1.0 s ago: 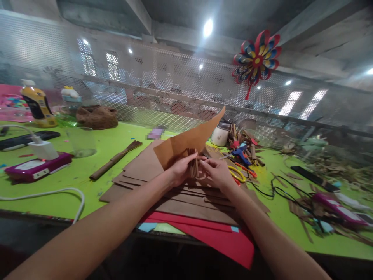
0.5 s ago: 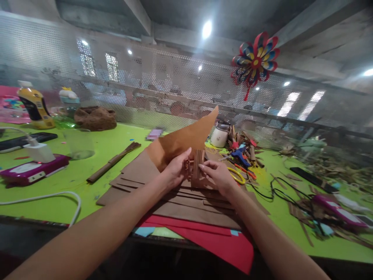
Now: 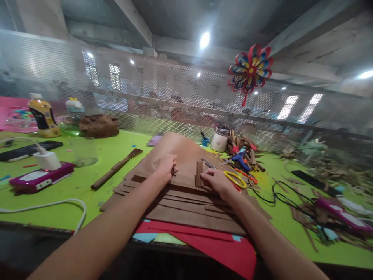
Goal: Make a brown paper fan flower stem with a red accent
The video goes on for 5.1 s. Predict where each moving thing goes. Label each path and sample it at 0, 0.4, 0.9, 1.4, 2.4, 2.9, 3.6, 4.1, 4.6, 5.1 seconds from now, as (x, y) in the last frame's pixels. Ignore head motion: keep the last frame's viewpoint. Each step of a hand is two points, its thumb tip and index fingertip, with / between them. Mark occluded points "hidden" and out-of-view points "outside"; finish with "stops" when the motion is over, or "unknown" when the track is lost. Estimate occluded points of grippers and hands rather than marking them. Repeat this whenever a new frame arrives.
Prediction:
pleated brown paper piece: (200, 173) (201, 170) (200, 169) (199, 170) (203, 170) (205, 168) (204, 169) (194, 172) (201, 167) (200, 169)
narrow folded brown paper strip: hidden hidden hidden hidden (188, 175) (190, 172) (189, 168) (190, 166) (193, 164) (196, 163)
right hand: (201, 176)/(205, 179) (201, 171)/(204, 176) (200, 172)/(202, 175) (201, 172)/(203, 176) (204, 169)/(206, 173) (205, 167)/(208, 170) (207, 174)/(200, 173) (195, 179)/(194, 181) (201, 174)/(200, 180) (197, 176)/(197, 180)

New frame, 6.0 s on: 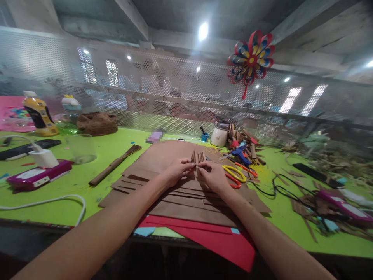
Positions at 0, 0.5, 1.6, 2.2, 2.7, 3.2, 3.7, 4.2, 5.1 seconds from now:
pleated brown paper piece: (201, 162) (203, 160) (201, 161) (198, 161) (200, 164) (204, 171) (204, 166) (192, 151) (181, 139)
narrow folded brown paper strip: (193, 158) (191, 158) (187, 159) (181, 156) (188, 157) (192, 159) (189, 157) (177, 151) (165, 144)
scissors with red and yellow handles: (228, 172) (228, 172) (228, 172) (228, 172) (228, 172) (228, 172) (228, 172) (222, 171) (201, 167)
left hand: (197, 165)/(195, 167) (196, 165)/(196, 163) (198, 166)/(195, 169) (193, 159)/(188, 161) (198, 162)/(197, 162) (202, 166)/(202, 166) (198, 162)/(200, 163) (187, 151)/(185, 155) (172, 140)/(174, 145)
right hand: (201, 168)/(197, 167) (201, 166)/(206, 154) (199, 166)/(201, 171) (201, 164)/(204, 172) (206, 160)/(205, 159) (208, 157)/(209, 161) (215, 152)/(213, 157) (225, 173)/(223, 166) (200, 167)/(200, 160)

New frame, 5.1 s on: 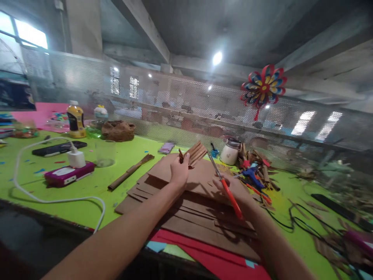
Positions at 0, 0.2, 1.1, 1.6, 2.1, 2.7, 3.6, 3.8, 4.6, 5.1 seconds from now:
pleated brown paper piece: (196, 153) (194, 152) (202, 153) (203, 154) (202, 153) (202, 153) (201, 153) (200, 153) (199, 154) (207, 157)
narrow folded brown paper strip: (181, 156) (179, 155) (185, 156) (185, 155) (185, 155) (184, 155) (183, 155) (183, 155) (182, 156) (190, 159)
left hand: (189, 153)/(189, 158) (188, 152)/(188, 156) (195, 153)/(195, 156) (195, 153)/(195, 156) (195, 153)/(195, 155) (195, 153)/(195, 155) (194, 153)/(195, 155) (194, 153)/(194, 154) (193, 154)/(194, 155) (202, 158)/(202, 159)
right hand: (214, 183)/(213, 176) (213, 181)/(212, 176) (207, 184)/(205, 179) (207, 185)/(205, 179) (207, 184)/(205, 179) (208, 182)/(205, 179) (208, 179)/(204, 185) (209, 179)/(206, 188) (208, 180)/(210, 195) (214, 176)/(210, 186)

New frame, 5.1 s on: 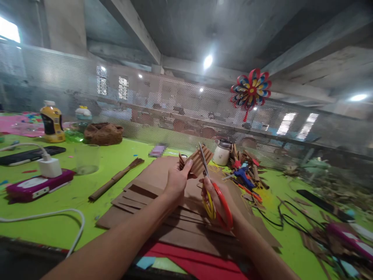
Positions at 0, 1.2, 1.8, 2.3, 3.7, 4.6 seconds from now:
pleated brown paper piece: (199, 160) (198, 162) (199, 162) (200, 161) (197, 165) (206, 175)
narrow folded brown paper strip: (181, 163) (183, 164) (184, 165) (186, 166) (185, 166) (192, 170)
scissors with red and yellow handles: (213, 190) (212, 190) (211, 191) (210, 192) (223, 183) (226, 198)
left hand: (193, 162)/(194, 163) (196, 164)/(196, 165) (197, 165)/(197, 166) (197, 167)/(198, 168) (197, 169)/(197, 168) (203, 173)/(204, 175)
right hand: (206, 180)/(202, 190) (206, 179)/(199, 187) (206, 179)/(200, 190) (204, 179)/(201, 193) (213, 180)/(215, 180) (212, 182)/(215, 189)

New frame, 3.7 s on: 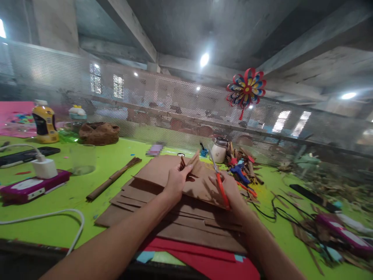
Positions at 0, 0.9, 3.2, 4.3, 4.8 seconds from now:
pleated brown paper piece: (194, 163) (203, 172) (206, 173) (207, 180) (212, 176)
narrow folded brown paper strip: (182, 164) (190, 168) hidden (200, 175) (202, 179)
scissors with red and yellow handles: (219, 180) (222, 193) stops
left hand: (194, 166)/(194, 166) (200, 171)/(201, 173) unknown
right hand: (210, 177)/(212, 177) (208, 179)/(212, 186) (207, 180)/(205, 181) (209, 185)/(208, 178) (212, 180)/(212, 181)

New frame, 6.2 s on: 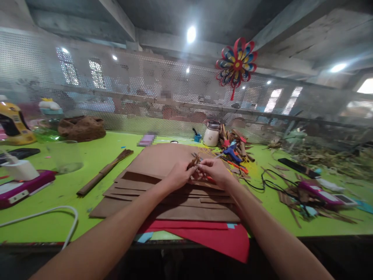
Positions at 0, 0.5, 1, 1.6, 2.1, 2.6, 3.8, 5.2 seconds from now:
left hand: (200, 168)/(202, 172) (198, 168)/(198, 170) (199, 165)/(197, 170) (196, 166)/(193, 170) (196, 164)/(189, 168) (195, 163)/(201, 161) (200, 170)/(203, 167) (196, 164)/(198, 166)
right hand: (197, 166)/(199, 171) (198, 163)/(199, 166) (200, 160)/(202, 165) (194, 165)/(195, 168) (195, 167)/(191, 167) (198, 164)/(194, 163) (201, 159)/(200, 164) (199, 162)/(199, 166)

